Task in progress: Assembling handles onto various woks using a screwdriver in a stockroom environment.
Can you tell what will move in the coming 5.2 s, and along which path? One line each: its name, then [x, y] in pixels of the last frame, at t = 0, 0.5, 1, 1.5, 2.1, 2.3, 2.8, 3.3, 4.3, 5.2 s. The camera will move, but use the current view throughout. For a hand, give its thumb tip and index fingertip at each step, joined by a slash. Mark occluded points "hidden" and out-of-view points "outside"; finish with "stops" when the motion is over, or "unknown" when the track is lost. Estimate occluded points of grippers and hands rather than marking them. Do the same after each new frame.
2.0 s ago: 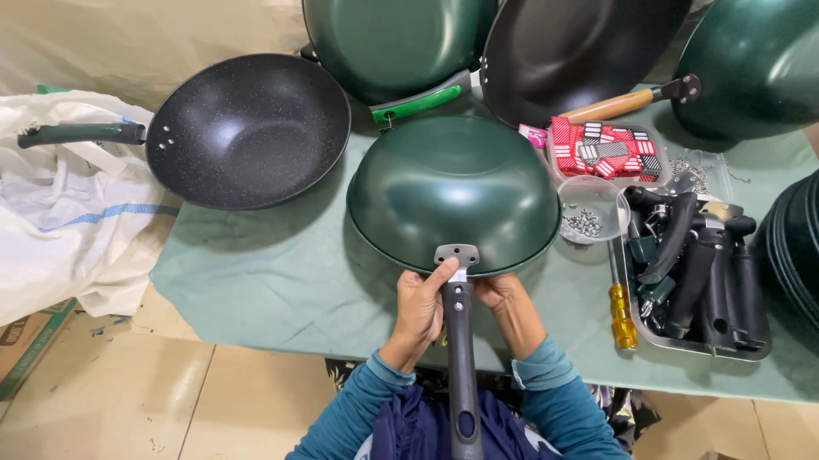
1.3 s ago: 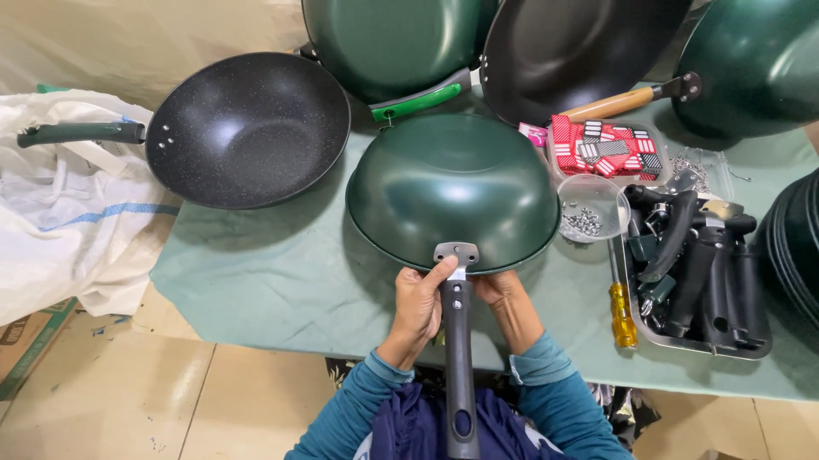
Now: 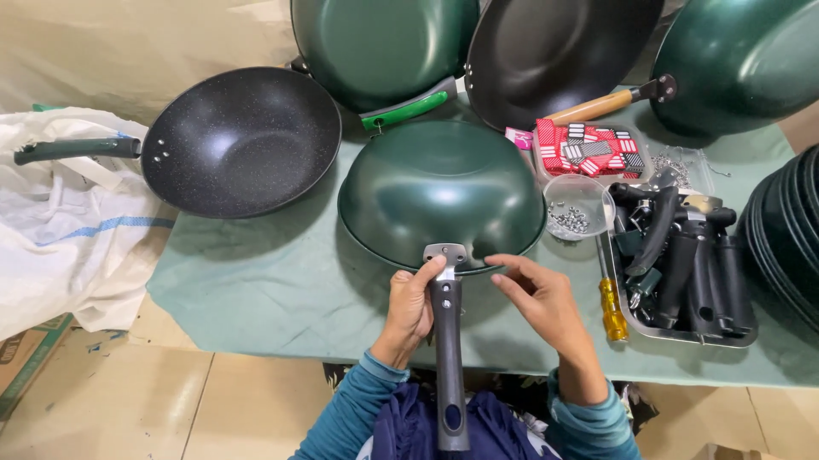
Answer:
right hand: [495, 278]/[488, 261] [458, 263]/[454, 247] [538, 230]/[533, 203] [537, 259]/[541, 212] [515, 249]/[505, 246] [501, 247]/[494, 243] [472, 258]/[470, 240] [445, 254]/[445, 239] [438, 256]/[433, 254] [440, 251]/[442, 253]

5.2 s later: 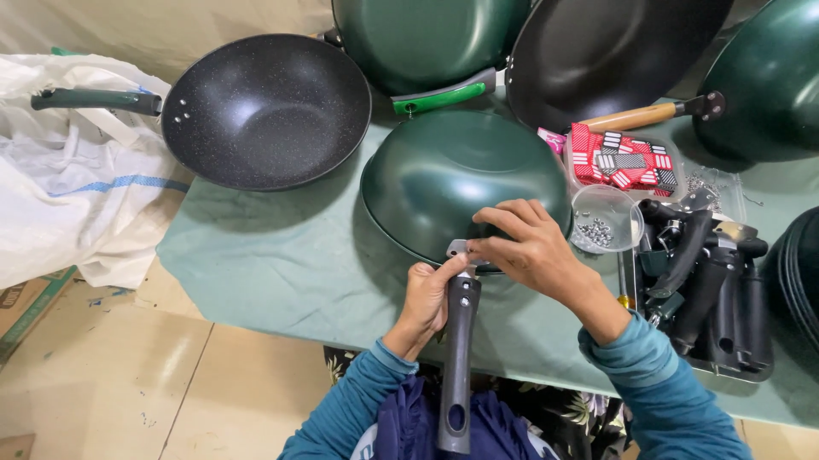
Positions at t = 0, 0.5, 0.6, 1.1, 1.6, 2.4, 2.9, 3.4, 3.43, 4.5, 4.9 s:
right hand: [471, 244]/[473, 246] [484, 243]/[471, 245] [479, 244]/[476, 244] [477, 245]/[473, 248] [474, 248]/[479, 251] [467, 251]/[487, 245] [508, 236]/[492, 250] [513, 237]/[483, 251] [514, 237]/[489, 252] [486, 245]/[478, 252] [477, 247]/[481, 253]

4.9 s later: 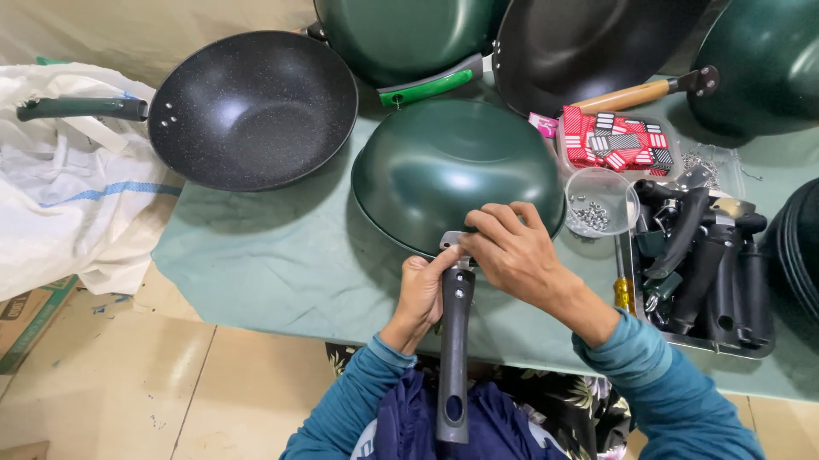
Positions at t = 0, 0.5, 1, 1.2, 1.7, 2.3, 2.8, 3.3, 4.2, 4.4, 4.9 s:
black wok handle with metal bracket: [454, 336] [458, 338] [456, 342] [456, 342] [442, 342] [446, 337] [456, 275] stops
left hand: [464, 249]/[460, 263] [461, 254]/[459, 263] [460, 255]/[460, 258] [460, 257]/[460, 258] [444, 271]/[443, 265] [434, 280]/[425, 262] [472, 264]/[484, 241] [582, 170]/[582, 173] [573, 165]/[567, 163] [574, 163]/[568, 162] [579, 163]/[574, 160]
right hand: [463, 236]/[468, 241] [468, 237]/[474, 246] [468, 239]/[473, 248] [468, 242]/[473, 250] [455, 256]/[455, 259] [453, 259]/[453, 261] [504, 236]/[505, 231] [589, 185]/[587, 181] [579, 174]/[577, 181] [577, 173]/[576, 181] [600, 173]/[590, 177]

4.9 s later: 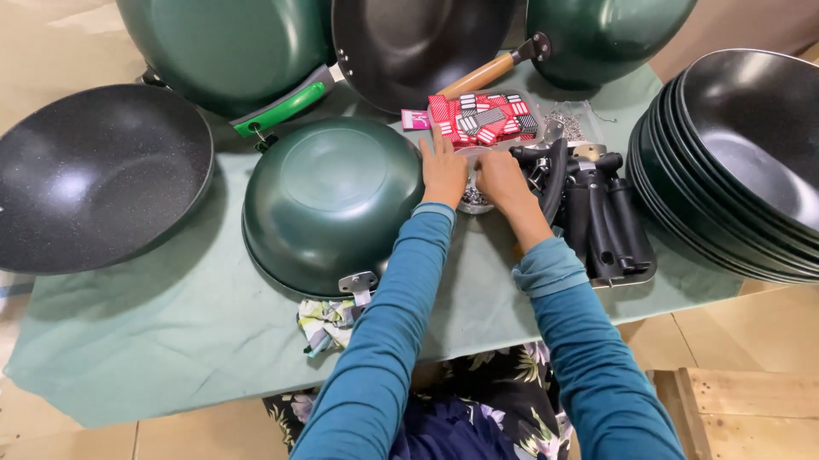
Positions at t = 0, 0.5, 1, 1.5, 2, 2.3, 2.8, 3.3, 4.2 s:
small silver nut: hidden hidden hidden hidden hidden [467, 202] [418, 301] [441, 322] hidden
left hand: [460, 163]/[456, 160] [456, 166]/[453, 162] [467, 173]/[464, 168] [479, 180]/[469, 173] [489, 190]/[475, 167] [466, 204]/[457, 198] [407, 311]/[403, 299] [315, 342]/[322, 323] [314, 332]/[308, 309]
right hand: [483, 167]/[476, 172] [487, 176]/[480, 176] [486, 175]/[478, 174] [487, 179]/[481, 179] [500, 173]/[494, 163] [470, 201]/[463, 192] [430, 298]/[424, 291] [454, 317]/[450, 312] [394, 336]/[388, 300]

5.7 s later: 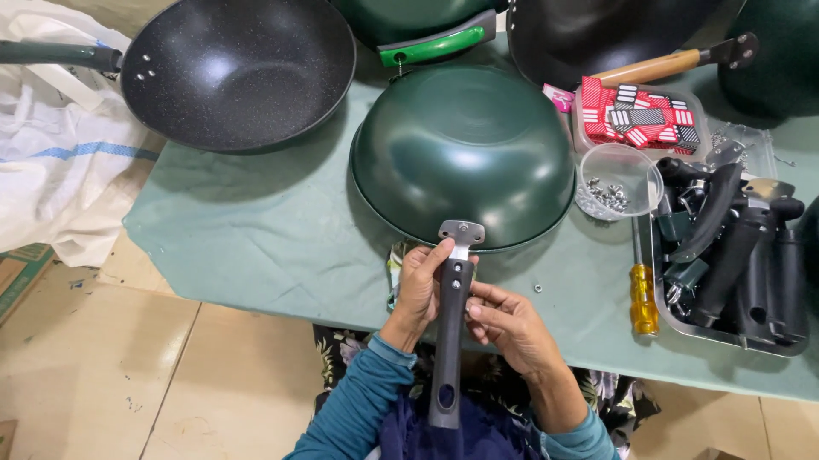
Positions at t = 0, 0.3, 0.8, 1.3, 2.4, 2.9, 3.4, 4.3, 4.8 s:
small silver nut: [537, 287] [537, 287] [537, 287] [537, 287] [537, 287] [537, 287] [538, 286] [540, 285] [479, 236]
left hand: [454, 238]/[450, 253] [456, 236]/[451, 252] [461, 223]/[453, 246] [458, 221]/[446, 246] [456, 222]/[446, 248] [453, 223]/[443, 245] [453, 230]/[448, 244] [457, 241]/[456, 240] [452, 241]/[451, 242]
right hand: [470, 310]/[461, 285] [490, 287]/[484, 273] [476, 240]/[483, 232] [471, 234]/[478, 217] [472, 227]/[481, 204] [478, 235]/[487, 213] [491, 262]/[502, 227] [538, 289]/[541, 285] [482, 237]/[484, 230]

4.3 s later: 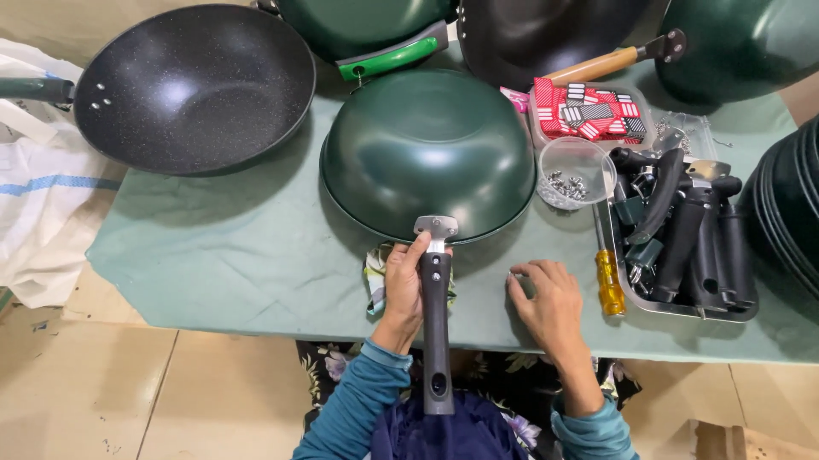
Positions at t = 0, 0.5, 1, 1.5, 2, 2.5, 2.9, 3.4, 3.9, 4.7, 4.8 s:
small silver nut: [512, 272] [446, 229] stops
right hand: [511, 277]/[514, 273] [451, 230]/[452, 223] [444, 229]/[448, 226] [444, 225]/[448, 223] [437, 227]/[443, 219] [440, 232]/[443, 225] [437, 234]/[445, 216] [441, 240]/[444, 224] [456, 246]/[458, 235] [446, 227]/[445, 224] [445, 226]/[447, 227]

